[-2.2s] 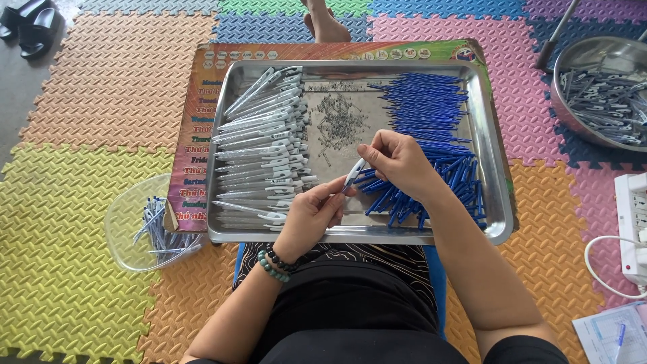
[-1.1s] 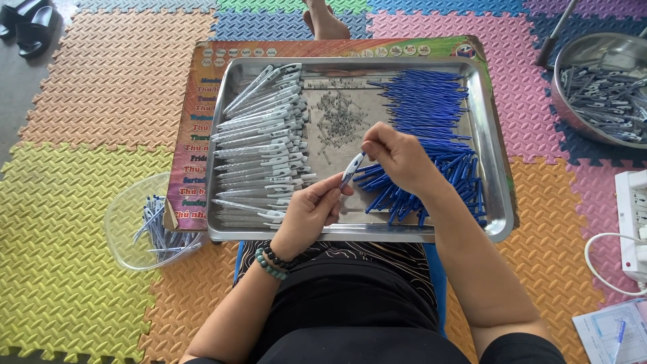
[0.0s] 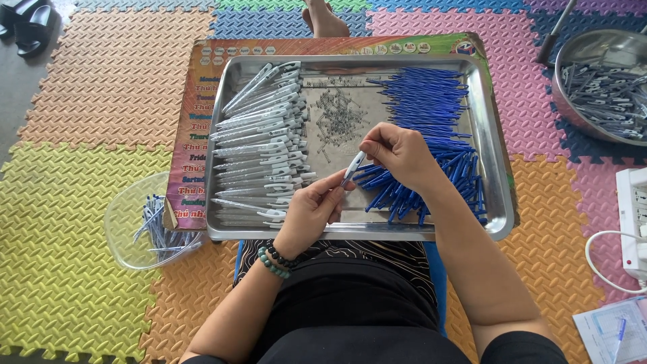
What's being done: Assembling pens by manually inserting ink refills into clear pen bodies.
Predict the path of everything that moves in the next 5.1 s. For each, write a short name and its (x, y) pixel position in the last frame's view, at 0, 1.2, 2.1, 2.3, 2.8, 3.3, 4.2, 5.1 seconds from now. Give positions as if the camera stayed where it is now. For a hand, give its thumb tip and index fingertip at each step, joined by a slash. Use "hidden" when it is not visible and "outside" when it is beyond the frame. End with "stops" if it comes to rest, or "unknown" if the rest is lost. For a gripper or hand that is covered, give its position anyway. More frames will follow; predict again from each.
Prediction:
clear pen body with white clip: (349, 175) (351, 176) (350, 174) (349, 174) (350, 174) (351, 173) (343, 179) (337, 182)
blue pen plunger: (364, 151) (371, 146) (375, 138) (375, 138) (369, 145) (369, 144) (348, 158) hidden
right hand: (364, 141)/(362, 150) (379, 130)/(376, 125) (385, 126)/(379, 117) (385, 125)/(380, 116) (374, 134)/(375, 122) (373, 132)/(378, 123) (351, 157)/(349, 145) (339, 167)/(331, 162)

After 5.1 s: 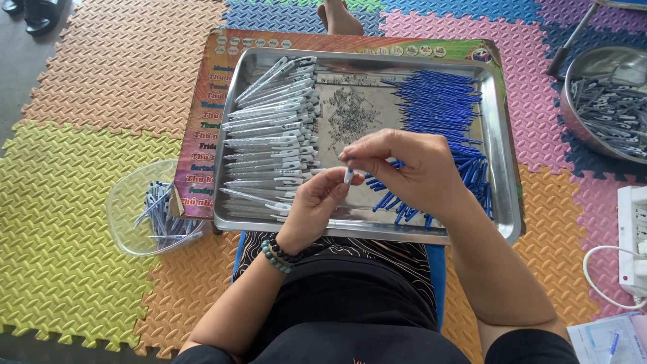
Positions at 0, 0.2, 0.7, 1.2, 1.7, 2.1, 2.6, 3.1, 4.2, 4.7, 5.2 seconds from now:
clear pen body with white clip: (348, 178) (343, 183) (350, 170) (356, 168) (360, 168) (360, 171) (361, 172) (362, 171) (95, 170) hidden hidden
blue pen plunger: hidden hidden (361, 144) (375, 138) (376, 144) hidden hidden hidden hidden hidden hidden
left hand: (347, 185)/(354, 171) (343, 187)/(350, 176) (345, 182)/(354, 164) (345, 185)/(353, 163) (348, 187)/(355, 166) (347, 188)/(357, 168) (347, 189)/(357, 169) (348, 190)/(357, 169) (96, 194)/(84, 178) (249, 183)/(257, 179) (264, 182)/(269, 177)
right hand: (356, 162)/(349, 157) (348, 169)/(341, 163) (362, 144)/(366, 133) (382, 132)/(378, 131) (380, 138)/(378, 142) (381, 143)/(378, 146) (382, 146)/(378, 147) (383, 141)/(380, 143) (402, 139)/(403, 133) (431, 125)/(430, 123) (356, 166)/(357, 163)

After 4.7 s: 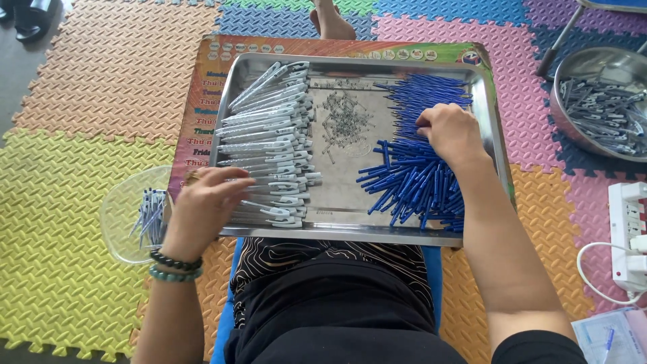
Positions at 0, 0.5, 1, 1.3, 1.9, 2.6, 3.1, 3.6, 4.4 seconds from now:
clear pen body with white clip: hidden (272, 187) (331, 170) (362, 177) (365, 187) (365, 192) (360, 187) stops
thin blue ink refill: hidden hidden hidden hidden hidden hidden (463, 144) (423, 163) hidden
left hand: (242, 189)/(250, 186) (257, 188)/(262, 183) (326, 190)/(328, 173) (357, 198)/(359, 183) (360, 204)/(363, 190) stops
right hand: (424, 128)/(423, 126) (349, 171)/(350, 167) (358, 175)/(355, 160) (385, 155)/(389, 141) (385, 176)/(381, 167) (445, 132)/(445, 130) (450, 137)/(452, 133) (441, 151)/(437, 153) (400, 143)/(391, 141)

